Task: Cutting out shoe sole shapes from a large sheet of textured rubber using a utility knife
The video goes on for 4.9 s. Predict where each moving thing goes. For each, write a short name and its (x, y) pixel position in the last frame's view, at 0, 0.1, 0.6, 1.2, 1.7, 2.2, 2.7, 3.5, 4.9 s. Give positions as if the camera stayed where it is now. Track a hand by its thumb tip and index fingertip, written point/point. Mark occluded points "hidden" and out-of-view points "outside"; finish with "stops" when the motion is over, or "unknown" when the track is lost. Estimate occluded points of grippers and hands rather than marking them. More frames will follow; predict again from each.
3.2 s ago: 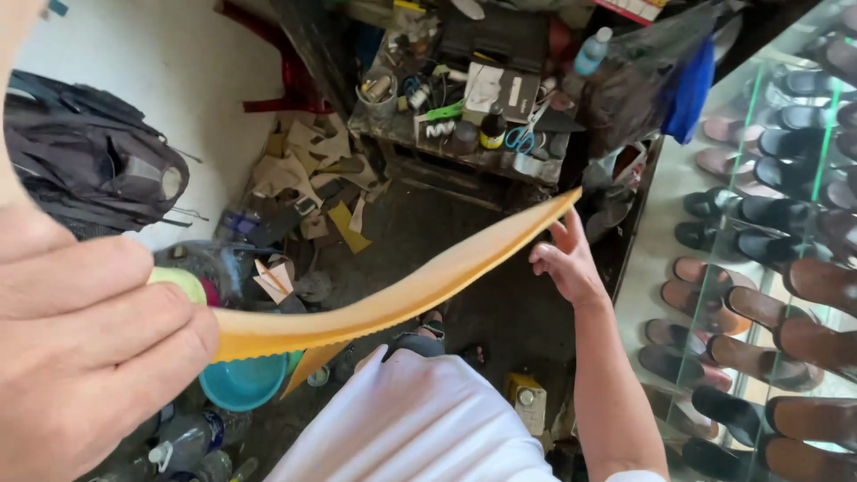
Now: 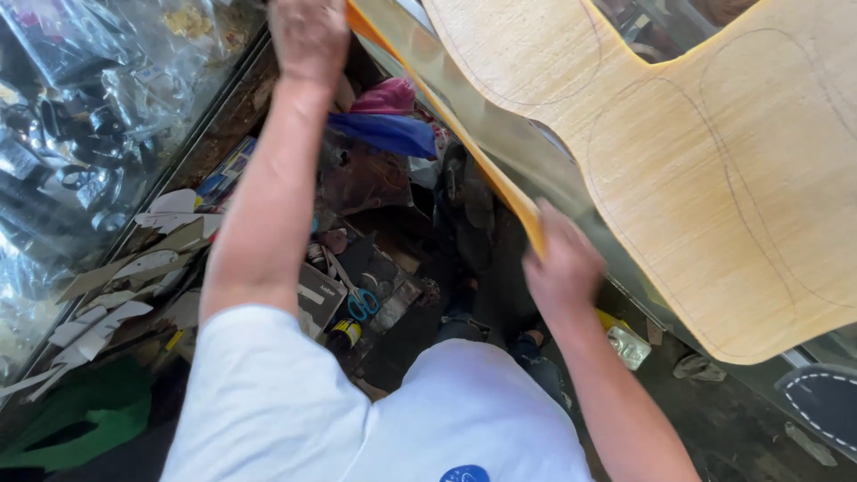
orange textured rubber sheet: (449, 123) (433, 111) (417, 87) (474, 121) (507, 178) (427, 176) (425, 168) (460, 128) (580, 163)
tan sheet with traced sole outlines: (710, 167) (710, 167) (710, 167) (710, 167) (710, 167) (710, 167) (710, 167) (710, 167) (803, 147)
left hand: outside/(340, 17) (376, 49)/(378, 51) (403, 296)/(405, 286) (384, 333)/(386, 327) (392, 323)/(392, 318) (413, 226)/(452, 218) (405, 189)/(398, 199) (445, 100)/(442, 84) (704, 255)/(682, 242)
right hand: (543, 238)/(538, 201) (486, 169)/(475, 132) (480, 135)/(480, 120) (513, 172)/(516, 153) (421, 128)/(416, 109) (488, 274)/(493, 263) (647, 438)/(638, 443) (596, 414)/(592, 411) outside

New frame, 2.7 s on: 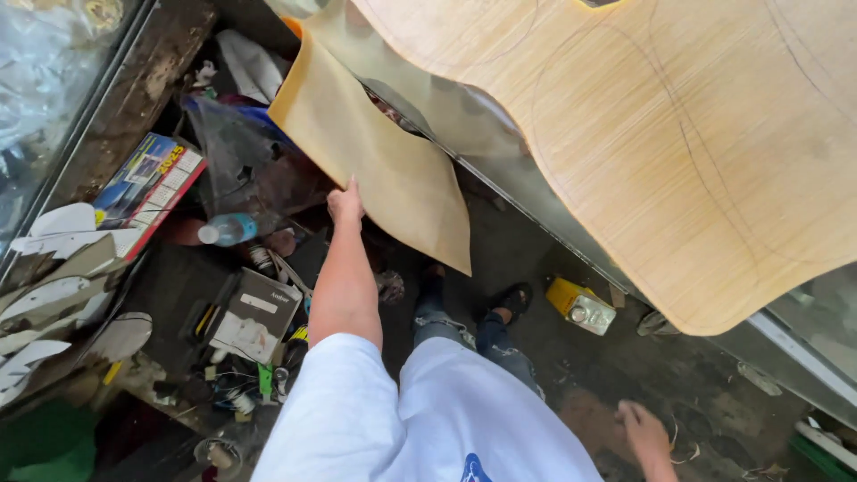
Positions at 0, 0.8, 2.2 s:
orange textured rubber sheet: (375, 154) (405, 107) (533, 128)
tan sheet with traced sole outlines: (669, 120) (669, 120) (764, 91)
left hand: (356, 178)/(351, 190) (386, 77)/(381, 59) (672, 221)/(647, 208)
right hand: (622, 403)/(614, 408) (573, 388)/(569, 385) outside

